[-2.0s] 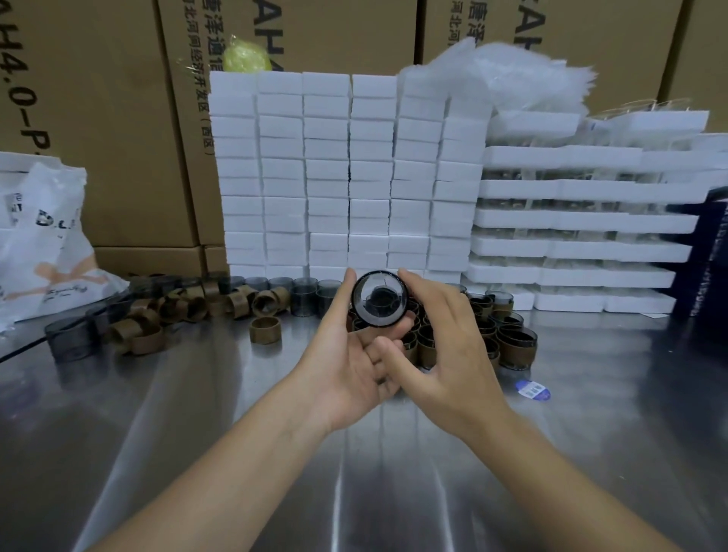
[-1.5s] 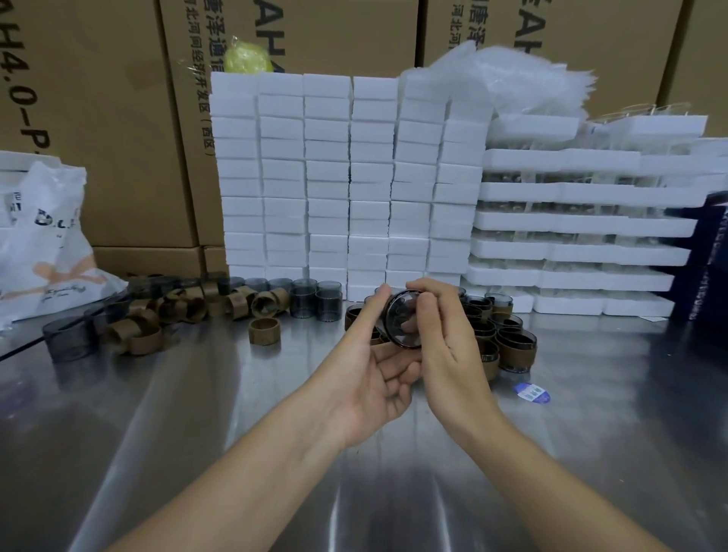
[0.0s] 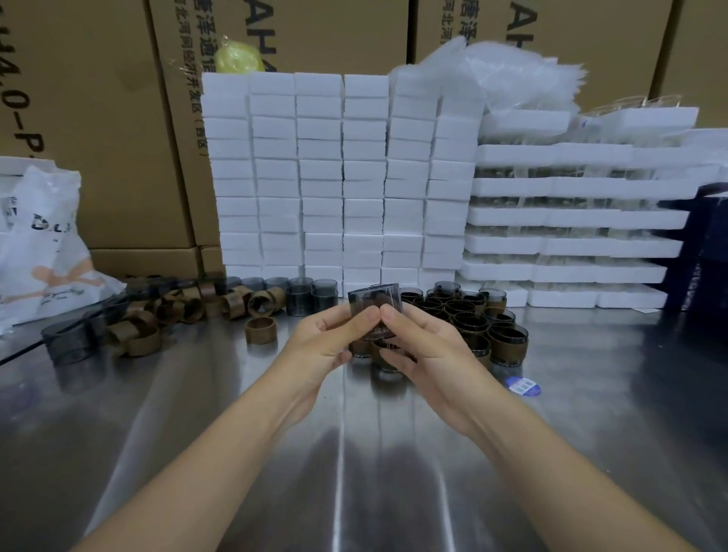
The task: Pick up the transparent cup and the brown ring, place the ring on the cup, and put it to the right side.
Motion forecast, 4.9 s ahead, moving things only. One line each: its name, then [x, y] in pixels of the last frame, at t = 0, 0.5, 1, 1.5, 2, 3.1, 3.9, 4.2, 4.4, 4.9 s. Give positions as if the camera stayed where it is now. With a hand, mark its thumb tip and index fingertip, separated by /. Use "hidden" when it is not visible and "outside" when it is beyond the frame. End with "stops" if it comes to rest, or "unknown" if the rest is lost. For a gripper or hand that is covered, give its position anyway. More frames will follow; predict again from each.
smoky transparent cup: [375, 310] [393, 301] [392, 299] [404, 301] [405, 316] [400, 325] [383, 319] [385, 328] [399, 335] [385, 348]
brown ring sleeve: hidden hidden hidden hidden hidden [253, 324] [343, 334] [357, 345] [370, 340] [361, 359]
left hand: [382, 307]/[385, 305] [354, 290]/[407, 298] [397, 320]/[375, 271] [388, 316]/[391, 275] [229, 335]/[229, 301] [252, 321]/[238, 303] [334, 301]/[348, 330] [348, 310]/[368, 334] [373, 333]/[376, 335] [367, 316]/[373, 352]
right hand: [381, 307]/[364, 302] [411, 291]/[371, 306] [405, 285]/[377, 294] [404, 291]/[394, 310] [413, 299]/[402, 309] [394, 326]/[413, 320] [378, 347]/[381, 293] [348, 378]/[375, 314] [360, 360]/[392, 314] [344, 367]/[372, 327]

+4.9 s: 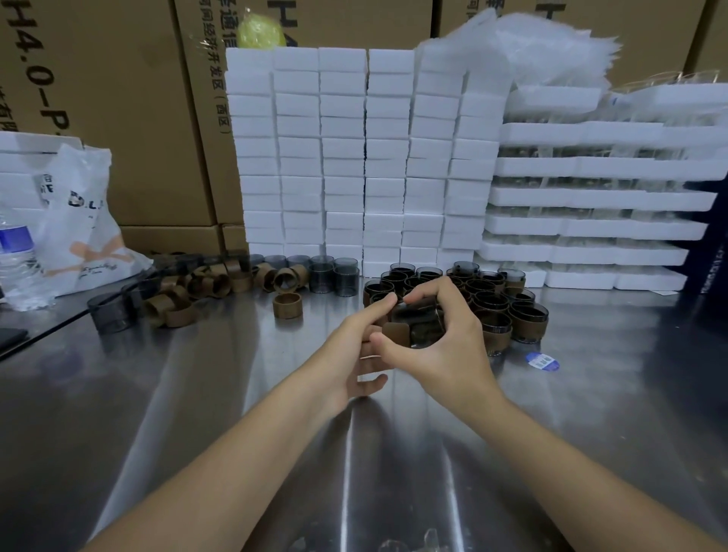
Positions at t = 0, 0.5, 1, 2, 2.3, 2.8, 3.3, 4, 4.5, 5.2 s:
smoky transparent cup: [419, 321] [421, 329] [415, 345] [380, 334] [383, 338] [376, 307] [386, 310] [388, 317] [390, 315] [443, 340]
brown ring sleeve: [395, 331] [408, 342] [419, 356] [380, 342] [383, 347] [374, 319] [385, 312] [387, 319] [389, 320] [440, 350]
left hand: [401, 292]/[404, 325] [402, 300]/[416, 330] [407, 311]/[422, 330] [363, 301]/[389, 320] [371, 315]/[400, 332] [368, 290]/[408, 312] [366, 286]/[415, 316] [382, 302]/[413, 316] [381, 300]/[413, 312] [338, 318]/[342, 320]
right hand: [380, 338]/[407, 302] [389, 348]/[410, 279] [398, 354]/[406, 285] [364, 357]/[377, 302] [363, 360]/[370, 311] [363, 340]/[381, 297] [364, 329]/[401, 318] [367, 332]/[382, 317] [373, 329]/[382, 319] [418, 346]/[447, 323]

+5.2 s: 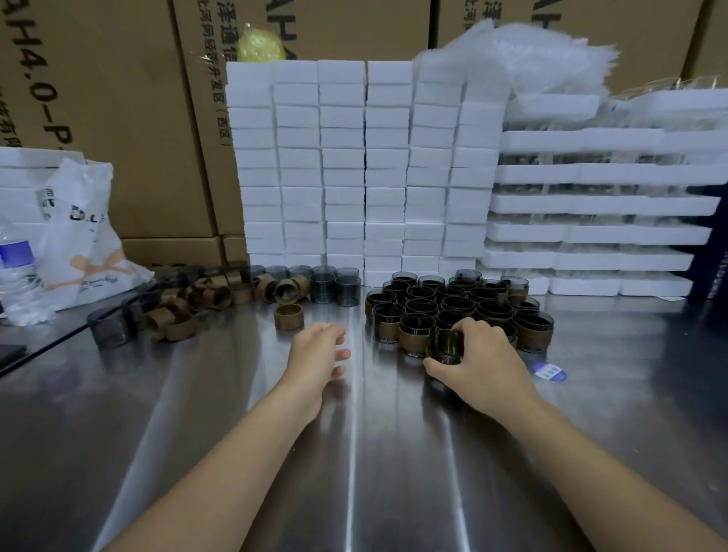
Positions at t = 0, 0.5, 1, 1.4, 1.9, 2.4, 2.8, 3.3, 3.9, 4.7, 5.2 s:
smoky transparent cup: [323, 285] [323, 285] [323, 285] [323, 285] [330, 281] [410, 279] [402, 269] [402, 287] [413, 288] [414, 279] [422, 296]
left hand: [340, 329]/[344, 331] [355, 333]/[360, 341] [320, 300]/[319, 290] [318, 294]/[317, 270] [342, 292]/[333, 276] [415, 306]/[399, 259] [412, 296]/[382, 253] [382, 266]/[398, 293] [416, 281]/[421, 290] [407, 269]/[410, 270] [398, 290]/[405, 258]
right hand: [422, 358]/[451, 333] [382, 373]/[402, 374] [374, 406]/[404, 407] [369, 403]/[390, 395] [390, 379]/[397, 370] [415, 325]/[426, 264] [421, 315]/[438, 253] [416, 327]/[434, 252] [403, 322]/[422, 250] [429, 276]/[396, 285] [421, 290]/[409, 308]

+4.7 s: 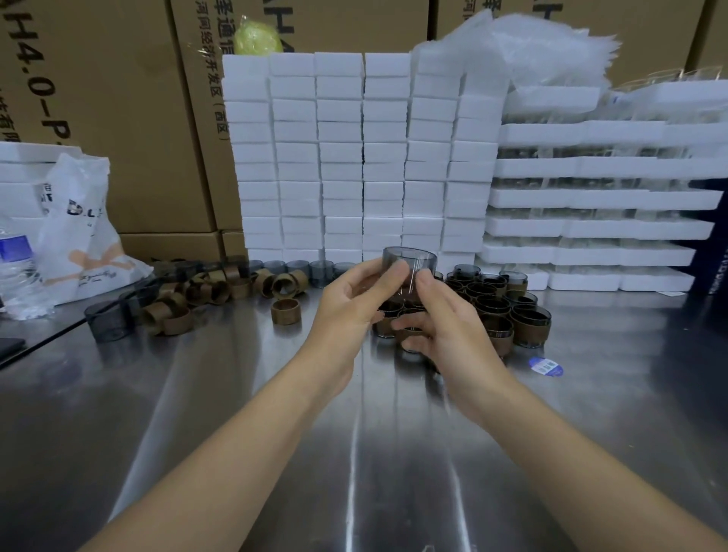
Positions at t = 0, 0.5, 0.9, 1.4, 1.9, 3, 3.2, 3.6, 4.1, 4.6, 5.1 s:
smoky transparent cup: [407, 273] [416, 290] [433, 294] [410, 296] [392, 303] [415, 296] [418, 299] [438, 296] [437, 303] [426, 333] [419, 335]
brown ring sleeve: [284, 285] [284, 285] [284, 285] hidden hidden [388, 321] [396, 323] [406, 309] [413, 319] [425, 351] [423, 350]
left hand: [400, 263]/[404, 264] [392, 284]/[399, 252] [392, 284]/[411, 279] [289, 285]/[292, 272] [291, 279]/[291, 275] [388, 294]/[385, 309] [398, 286]/[403, 308] [403, 278]/[393, 324] [401, 265]/[419, 298] [411, 294]/[430, 308] [410, 300]/[426, 313]
right hand: [421, 270]/[389, 279] [414, 284]/[403, 302] [439, 275]/[420, 305] [423, 279]/[409, 314] [397, 296]/[399, 326] [390, 350]/[403, 279] [384, 343]/[406, 284] [382, 315]/[433, 274] [392, 317]/[429, 274] [403, 337]/[417, 280] [397, 347]/[408, 282]

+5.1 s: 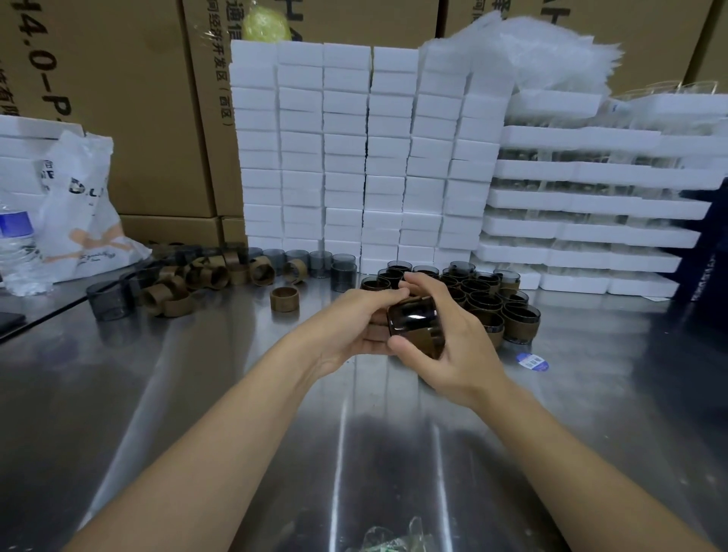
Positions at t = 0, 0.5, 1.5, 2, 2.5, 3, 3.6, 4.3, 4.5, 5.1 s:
smoky transparent cup: [415, 326] [390, 369] [412, 366] [415, 372] stops
brown ring sleeve: [419, 339] [415, 351] [409, 374] stops
smoky transparent cup: [342, 272] [342, 272] [356, 255] [401, 221] [382, 236] [412, 268] [414, 267] [436, 280] [435, 275] [442, 284]
brown ring sleeve: [296, 270] [296, 270] [296, 270] [296, 270] [296, 270] [296, 270] [296, 270] [296, 270] [305, 271] [335, 275]
left hand: [408, 292]/[423, 305] [307, 275]/[319, 279] [376, 264]/[349, 244] [427, 242]/[391, 201] [368, 214]/[413, 265] [418, 258]/[422, 274] [388, 241]/[437, 268] [391, 257]/[411, 254] [310, 270]/[317, 268] [300, 272]/[297, 261]
right hand: [394, 336]/[407, 275] [362, 390]/[374, 340] [378, 326]/[399, 304] [396, 309]/[427, 239] [388, 321]/[409, 243] [398, 302]/[431, 232] [424, 268]/[400, 270] [440, 272]/[430, 283] [438, 270]/[430, 280] [454, 269]/[425, 290]

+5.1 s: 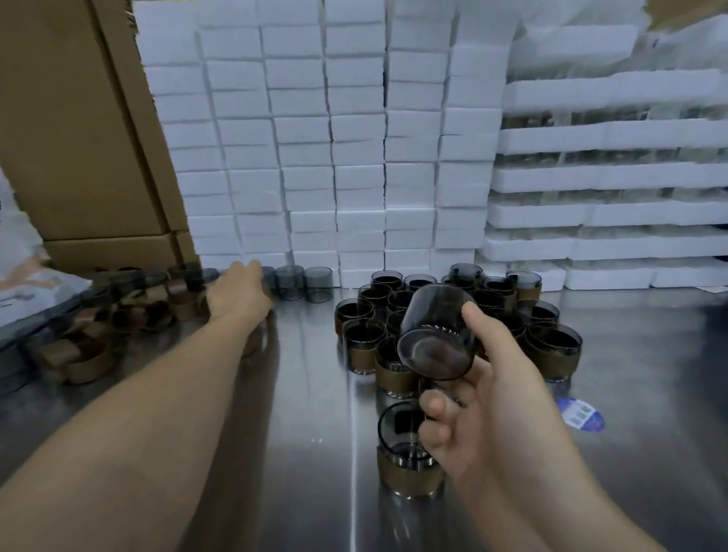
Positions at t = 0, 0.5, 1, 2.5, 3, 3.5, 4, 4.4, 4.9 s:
smoky transparent cup: [438, 332] [422, 305] [412, 342] [415, 414] [402, 433] [385, 408] [388, 373] [374, 370] [394, 366]
brown ring sleeve: [280, 324] [324, 328] [339, 395] outside outside [354, 498] [366, 438] [348, 422] [374, 411]
left hand: [260, 298]/[255, 284] [313, 303]/[337, 310] [344, 309]/[374, 308] [376, 323]/[413, 335] [390, 354]/[423, 364] [398, 347]/[423, 369] [376, 318]/[432, 364] [344, 307]/[435, 376] [361, 313]/[442, 352]
right hand: [455, 312]/[414, 332] [416, 313]/[434, 296] [407, 359]/[421, 276] [344, 447]/[413, 319] [358, 462]/[397, 334] [334, 432]/[370, 315] [329, 409]/[381, 317] [328, 427]/[384, 378] [341, 417]/[404, 371]

